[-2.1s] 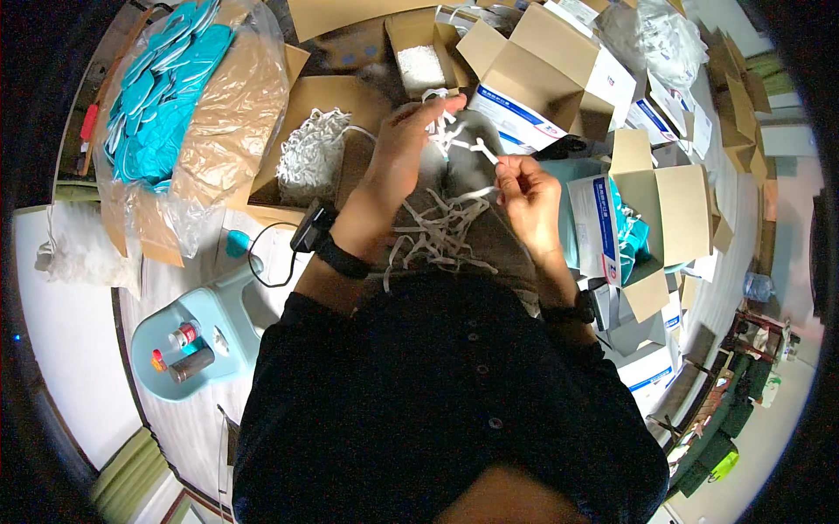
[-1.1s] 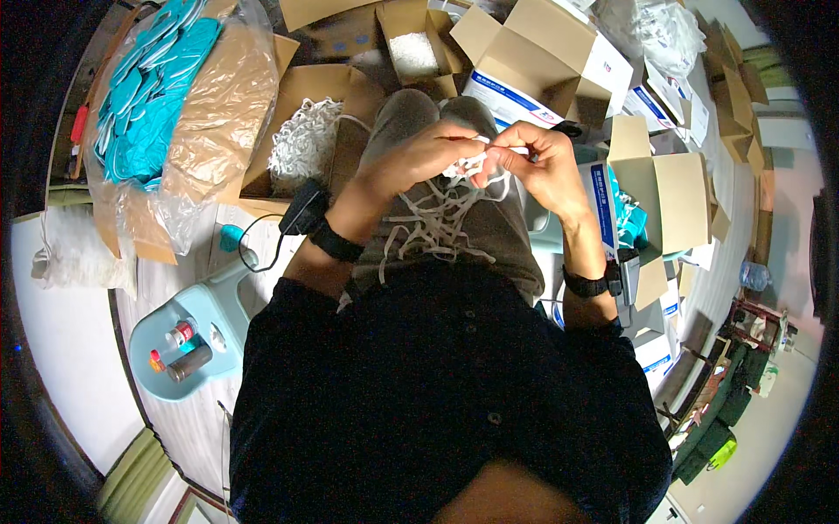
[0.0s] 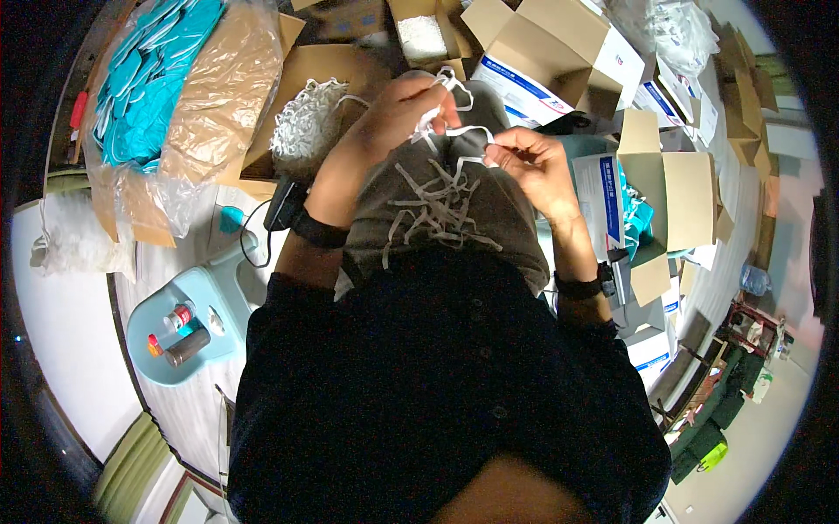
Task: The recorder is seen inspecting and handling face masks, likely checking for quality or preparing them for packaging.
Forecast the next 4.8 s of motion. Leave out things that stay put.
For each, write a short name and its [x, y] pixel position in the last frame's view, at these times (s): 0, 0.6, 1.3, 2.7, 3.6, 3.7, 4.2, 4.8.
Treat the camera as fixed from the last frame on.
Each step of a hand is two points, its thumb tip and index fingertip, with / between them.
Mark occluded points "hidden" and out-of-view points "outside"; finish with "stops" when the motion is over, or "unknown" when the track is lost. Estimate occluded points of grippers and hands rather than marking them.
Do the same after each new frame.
bunch of white elastic straps: [440, 111] [494, 141] [483, 152] [534, 263] [514, 179] [514, 142] [504, 97] [516, 98]
left hand: [447, 90]/[450, 116] [509, 125]/[505, 152] [491, 160]/[481, 172] [497, 268]/[476, 285] [445, 211]/[433, 240] [477, 167]/[472, 196] [485, 134]/[485, 130] [477, 102]/[488, 119]
right hand: [490, 152]/[488, 149] [532, 102]/[519, 105] [529, 129]/[526, 117] [559, 185]/[559, 238] [591, 103]/[589, 150] [567, 80]/[569, 123] [544, 44]/[542, 80] [576, 54]/[572, 87]

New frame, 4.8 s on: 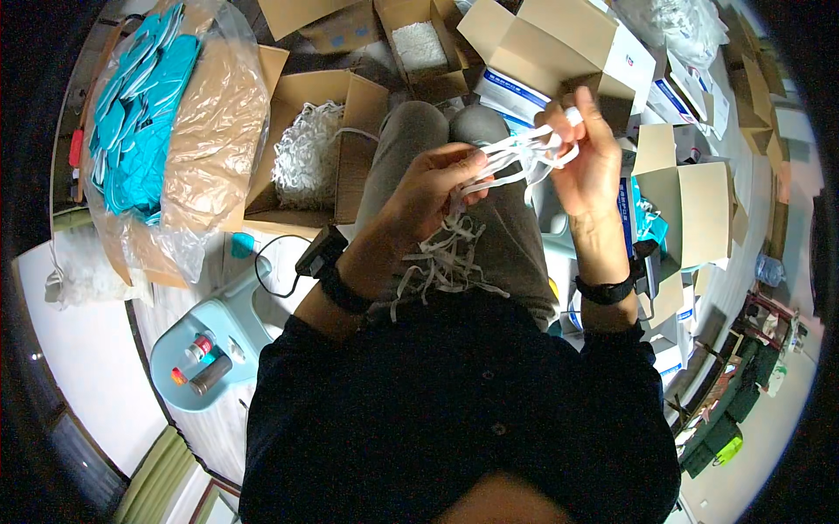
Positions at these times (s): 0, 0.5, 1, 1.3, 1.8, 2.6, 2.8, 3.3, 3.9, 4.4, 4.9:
bunch of white elastic straps: [522, 152] [541, 152] [569, 164] [552, 177] [477, 171] [309, 174] hidden hidden hidden hidden hidden
bunch of white elastic straps: [446, 259] [446, 259] [446, 259] [446, 259] [446, 259] [443, 264] [447, 262] [458, 254] [458, 256] [486, 204] [488, 234]
left hand: [479, 150]/[492, 165] [474, 151]/[487, 172] [427, 71]/[436, 77] [451, 40]/[445, 34] [447, 151]/[448, 170] [318, 186]/[299, 168] [392, 202]/[379, 190] [457, 220]/[450, 209] [429, 190]/[424, 190] [504, 258]/[503, 249] [494, 221]/[501, 177]
right hand: [591, 92]/[586, 133] [627, 102]/[620, 137] [642, 130]/[633, 157] [601, 139]/[589, 171] [560, 126]/[538, 157] [457, 213]/[463, 206] [468, 203]/[475, 199] [488, 194]/[487, 195] [519, 177]/[513, 182] [486, 196]/[473, 202] [510, 202]/[498, 209]

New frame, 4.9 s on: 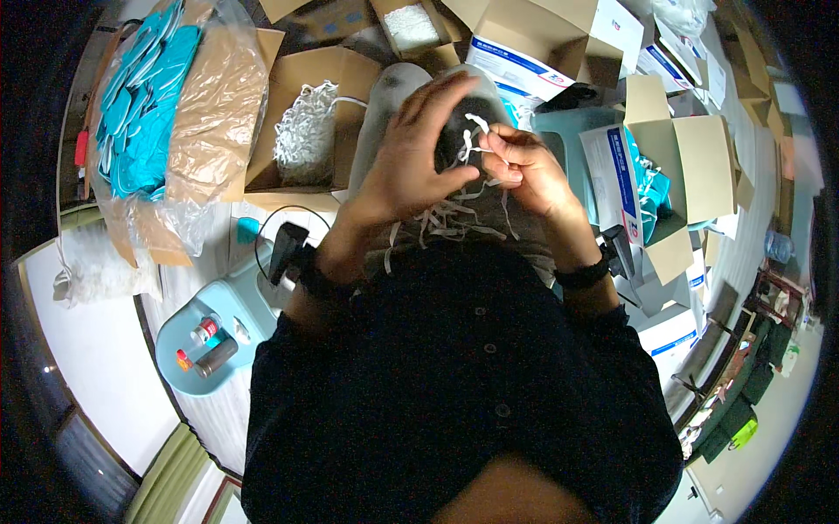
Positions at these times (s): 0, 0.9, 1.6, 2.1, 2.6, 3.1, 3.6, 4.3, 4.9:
bunch of white elastic straps: [472, 160] [508, 153] [513, 154] [475, 147] [483, 138] [479, 163] [472, 182] [497, 238] [489, 163]
left hand: [477, 147]/[478, 101] [454, 135]/[457, 122] [461, 160]/[461, 160] [459, 134]/[463, 129] [471, 147]/[467, 118] [483, 148]/[480, 155] [490, 156]/[486, 173] [443, 248]/[415, 277] [445, 175]/[461, 202]
right hand: [494, 135]/[484, 145] [534, 126]/[523, 138] [548, 120]/[534, 128] [478, 141]/[471, 148] [491, 140]/[485, 148] [493, 150]/[485, 150] [495, 153]/[492, 153] [542, 224]/[597, 242] [547, 146]/[555, 187]

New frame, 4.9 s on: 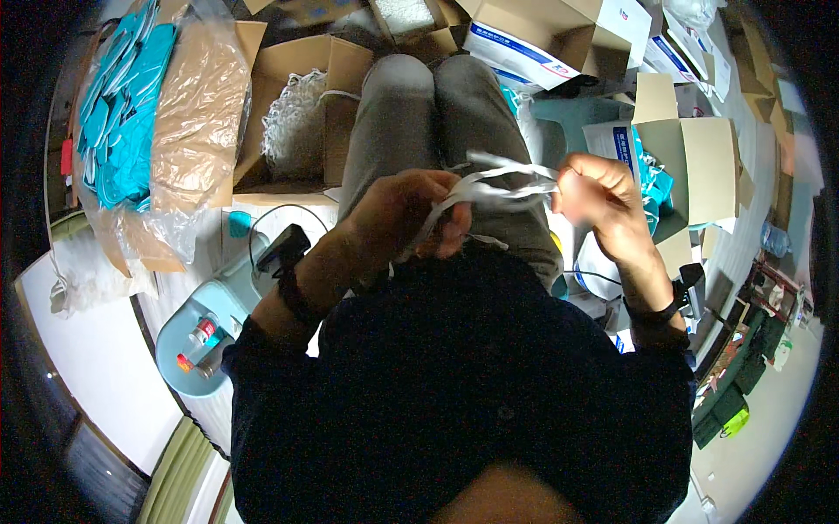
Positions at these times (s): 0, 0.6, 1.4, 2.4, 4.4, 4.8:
bunch of white elastic straps: [498, 187] [530, 184] [543, 223] [470, 164] [524, 258] [502, 257]
left hand: [448, 192]/[465, 220] [471, 196]/[486, 211] [464, 184]/[478, 205] [469, 148]/[473, 150] [424, 279]/[413, 290] [431, 277]/[421, 288]
right hand: [562, 171]/[565, 212] [596, 191]/[569, 204] [683, 179]/[653, 183] [485, 166]/[478, 148] [560, 219]/[563, 236] [517, 229]/[528, 235]

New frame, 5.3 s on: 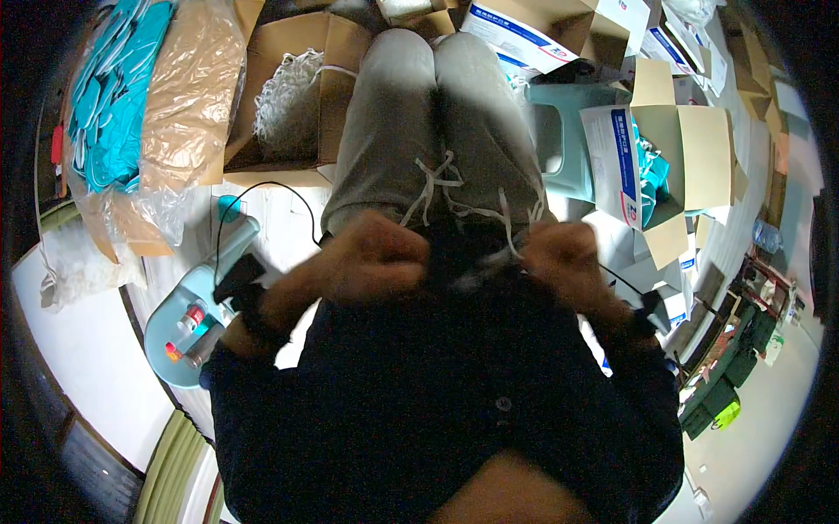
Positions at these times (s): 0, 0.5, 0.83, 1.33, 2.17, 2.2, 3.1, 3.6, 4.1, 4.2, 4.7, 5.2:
bunch of white elastic straps: [505, 249] [538, 204] [531, 201] [502, 165] [506, 166] [505, 166] [528, 169] [476, 206] [462, 208] [467, 207] [494, 221] [615, 151]
left hand: [413, 264]/[394, 273] [484, 204]/[473, 198] [506, 196]/[497, 191] [493, 137]/[497, 140] [492, 184]/[491, 175] [493, 190]/[491, 181] [424, 158]/[426, 181] [443, 180]/[434, 176] [448, 206]/[446, 178] [451, 207]/[451, 182] [478, 233]/[468, 227] [404, 202]/[401, 222]
right hand: [534, 248]/[555, 264] [555, 190]/[558, 208] [541, 185]/[536, 183] [468, 171]/[469, 160] [525, 145]/[509, 165] [524, 146]/[510, 169] [539, 185]/[537, 176] [477, 191]/[472, 205] [451, 207]/[446, 217] [451, 213]/[447, 220] [521, 170]/[510, 193] [647, 135]/[638, 133]

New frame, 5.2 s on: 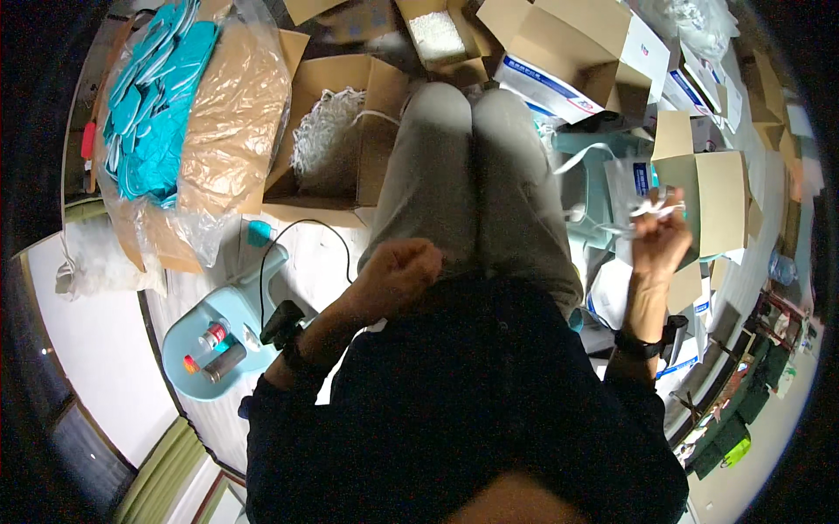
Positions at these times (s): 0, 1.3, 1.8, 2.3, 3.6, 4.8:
bunch of white elastic straps: [636, 210] [501, 201] [378, 150] [337, 102] hidden hidden
teal face mask with white straps: [539, 128] [539, 128] [539, 128] [539, 128] [560, 121] [620, 134]
left hand: [442, 257]/[438, 275] [476, 173]/[509, 191] [349, 117]/[368, 132] [365, 127]/[340, 99] [329, 138]/[317, 125] [483, 84]/[510, 122]
right hand: [666, 193]/[657, 191] [519, 150]/[514, 179] [448, 219]/[440, 189] [547, 162]/[545, 159] [570, 145]/[575, 139] [622, 145]/[625, 135]

